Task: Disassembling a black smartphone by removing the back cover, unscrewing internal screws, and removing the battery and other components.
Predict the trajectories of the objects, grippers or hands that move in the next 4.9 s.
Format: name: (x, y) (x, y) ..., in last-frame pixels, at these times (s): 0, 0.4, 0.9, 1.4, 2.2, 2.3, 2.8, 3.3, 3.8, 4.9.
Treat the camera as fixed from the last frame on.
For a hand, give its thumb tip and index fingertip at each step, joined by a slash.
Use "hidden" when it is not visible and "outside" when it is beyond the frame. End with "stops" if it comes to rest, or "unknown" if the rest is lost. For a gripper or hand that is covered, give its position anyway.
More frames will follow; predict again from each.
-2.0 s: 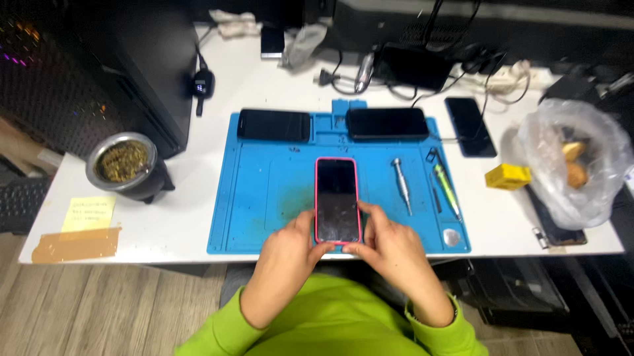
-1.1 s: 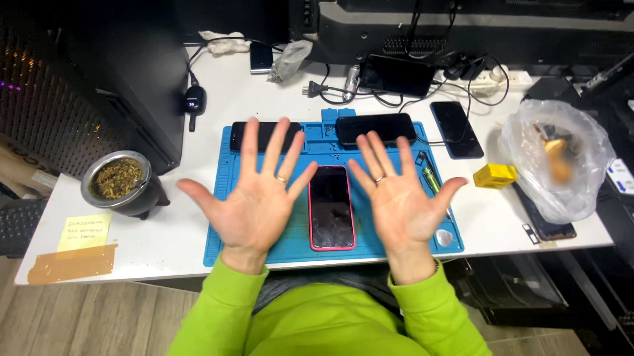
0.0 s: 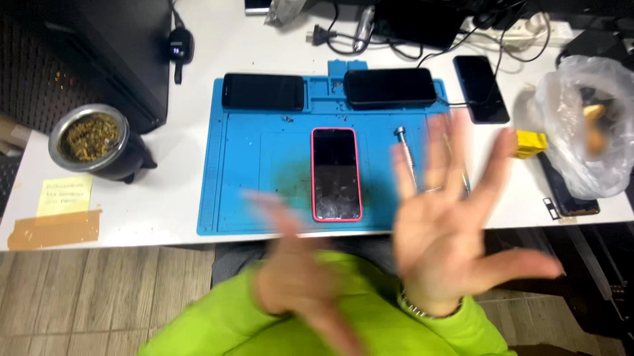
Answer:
smartphone in pink case: (336, 174) (336, 174) (328, 157) (248, 86) (263, 91) stops
black smartphone: (263, 92) (263, 92) (260, 91) (182, 14) (336, 178) (362, 169) (308, 167) (316, 169) (328, 184) (354, 213)
metal pry pick: (456, 211) (456, 211) (456, 211) (456, 211) (456, 211) (456, 211) (456, 209) (456, 208) (379, 192) (391, 221)
left hand: (272, 316)/outside (365, 268)/(399, 173) (263, 117)/(271, 58) (195, 30)/outside (328, 185)/(346, 182) (315, 181)/(345, 148) (314, 194)/(295, 136) (321, 192)/(300, 138) (348, 214)/(318, 154) (355, 221)/(340, 183)
right hand: (505, 270)/(483, 134) (416, 180)/(391, 128) (314, 175)/(355, 121) (262, 109)/(251, 55) (359, 182)/(359, 167) (369, 190)/(373, 176) (450, 202)/(452, 189) (448, 214)/(457, 209) (383, 200)/(375, 192) (405, 216)/(396, 219)

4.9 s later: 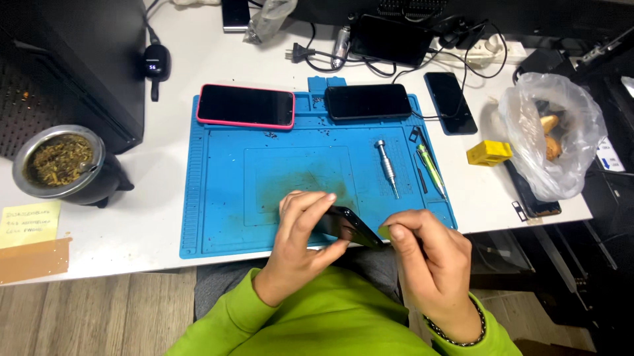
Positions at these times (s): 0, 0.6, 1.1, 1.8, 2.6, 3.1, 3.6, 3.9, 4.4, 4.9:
black smartphone: (349, 226) (355, 232) (338, 209) (342, 218) (349, 223) (332, 200) (307, 192) (306, 191) (302, 186) (301, 179)
metal pry pick: (384, 232) (378, 230) (352, 236) (372, 223) (379, 228) (361, 216) (341, 204) (327, 197) (320, 196) (325, 211)
left hand: (346, 234)/(331, 198) (348, 234)/(338, 203) (346, 230)/(322, 174) (342, 231)/(326, 186) (346, 232)/(338, 189) (345, 217)/(313, 158) (328, 221)/(284, 161) (329, 223)/(285, 162) (322, 215)/(279, 158) (313, 201)/(273, 154)
right hand: (397, 227)/(388, 230) (391, 226)/(385, 229) (367, 238)/(364, 253) (375, 223)/(373, 224) (383, 220)/(389, 232) (346, 251)/(352, 252) (349, 211)/(347, 205) (339, 199)/(335, 199) (332, 198)/(330, 199) (327, 221)/(331, 219)

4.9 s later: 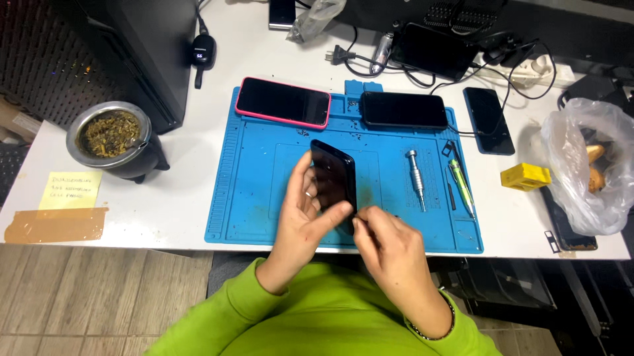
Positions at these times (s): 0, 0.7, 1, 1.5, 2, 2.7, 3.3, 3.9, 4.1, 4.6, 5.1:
black smartphone: (334, 180) (310, 183) (314, 186) (331, 198) (376, 199) (396, 190) (413, 194) (364, 196) (349, 206) (351, 205) (343, 202)
black phone back cover: hidden hidden hidden hidden (305, 187) (278, 106) (292, 107) (283, 102) stops
metal pry pick: (355, 215) (455, 224) (469, 237) (462, 234) stops
silver precision screwdriver: (416, 178) (416, 178) (416, 178) (416, 178) (416, 178) (416, 178) (416, 178) (416, 178) (416, 178) (413, 166) (331, 149)
left hand: (344, 203)/(309, 152) (322, 189)/(304, 149) (326, 194)/(307, 151) (344, 223)/(322, 156) (318, 197)/(308, 150) (265, 96)/(276, 84) (289, 97)/(298, 75) (337, 228)/(342, 171) (326, 233)/(333, 179) (326, 239)/(333, 168) (313, 233)/(305, 157)
right hand: (356, 224)/(360, 224) (460, 237)/(449, 221) (474, 239)/(472, 232) (335, 245)/(344, 183) (370, 246)/(366, 181) (385, 230)/(385, 177) (399, 244)/(390, 175) (403, 232)/(408, 226) (458, 215)/(458, 202) (406, 191)/(420, 151) (325, 161)/(338, 114)

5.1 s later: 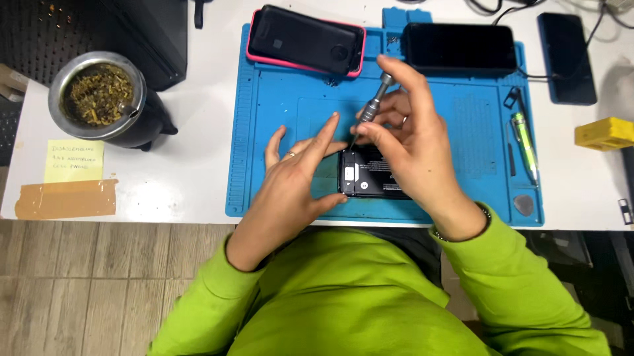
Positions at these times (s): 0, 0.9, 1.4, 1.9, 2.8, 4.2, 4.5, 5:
silver precision screwdriver: (371, 108) (352, 123) (351, 119) stops
right hand: (363, 124)/(385, 59) (353, 136)/(352, 91) (342, 142)/(351, 83) (348, 132)/(358, 73) (380, 132)/(358, 77) (357, 128)/(361, 78) (367, 128)/(356, 83) (347, 135)/(352, 82)

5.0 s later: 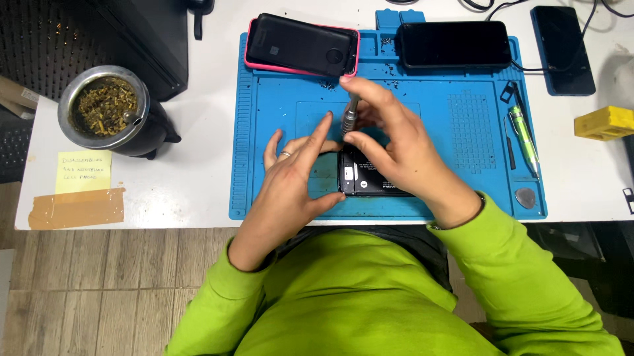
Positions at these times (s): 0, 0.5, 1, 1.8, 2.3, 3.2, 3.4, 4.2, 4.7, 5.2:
black smartphone: (381, 173) (382, 173) (383, 176) (396, 176) (396, 176) (396, 176) (396, 176) (384, 174) stops
silver precision screwdriver: (350, 117) (355, 112) (356, 112) (384, 104) (395, 99) (400, 93) (398, 96) (391, 89) (382, 99) (374, 107)
left hand: (345, 202)/(328, 118) (346, 203)/(330, 116) (343, 201)/(331, 112) (349, 147)/(341, 149) (336, 127)/(326, 134) (304, 112)/(315, 108) (323, 126)/(330, 119) (368, 208)/(369, 150) (362, 199)/(358, 129) (360, 196)/(351, 124)
right hand: (345, 135)/(347, 83) (348, 132)/(355, 73) (348, 136)/(355, 78) (371, 126)/(397, 59) (379, 119)/(418, 48) (383, 118)/(426, 46) (383, 120)/(425, 48) (386, 109)/(405, 49) (372, 123)/(397, 58) (366, 129)/(381, 69)

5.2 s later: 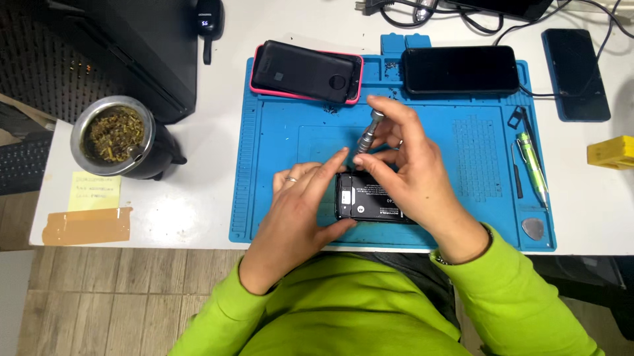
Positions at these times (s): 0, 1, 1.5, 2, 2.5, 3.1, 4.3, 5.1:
silver precision screwdriver: (367, 137) (357, 145) (353, 150) (356, 147) (356, 149) (353, 149) (351, 151) (352, 157)
left hand: (353, 224)/(344, 153) (355, 228)/(325, 138) (354, 228)/(324, 138) (354, 228)/(326, 139) stops
right hand: (359, 158)/(373, 101) (344, 169)/(355, 117) (350, 161)/(348, 119) (352, 166)/(354, 109) (372, 160)/(351, 116) (346, 176)/(352, 117) (347, 173)/(350, 117) (381, 155)/(348, 125)

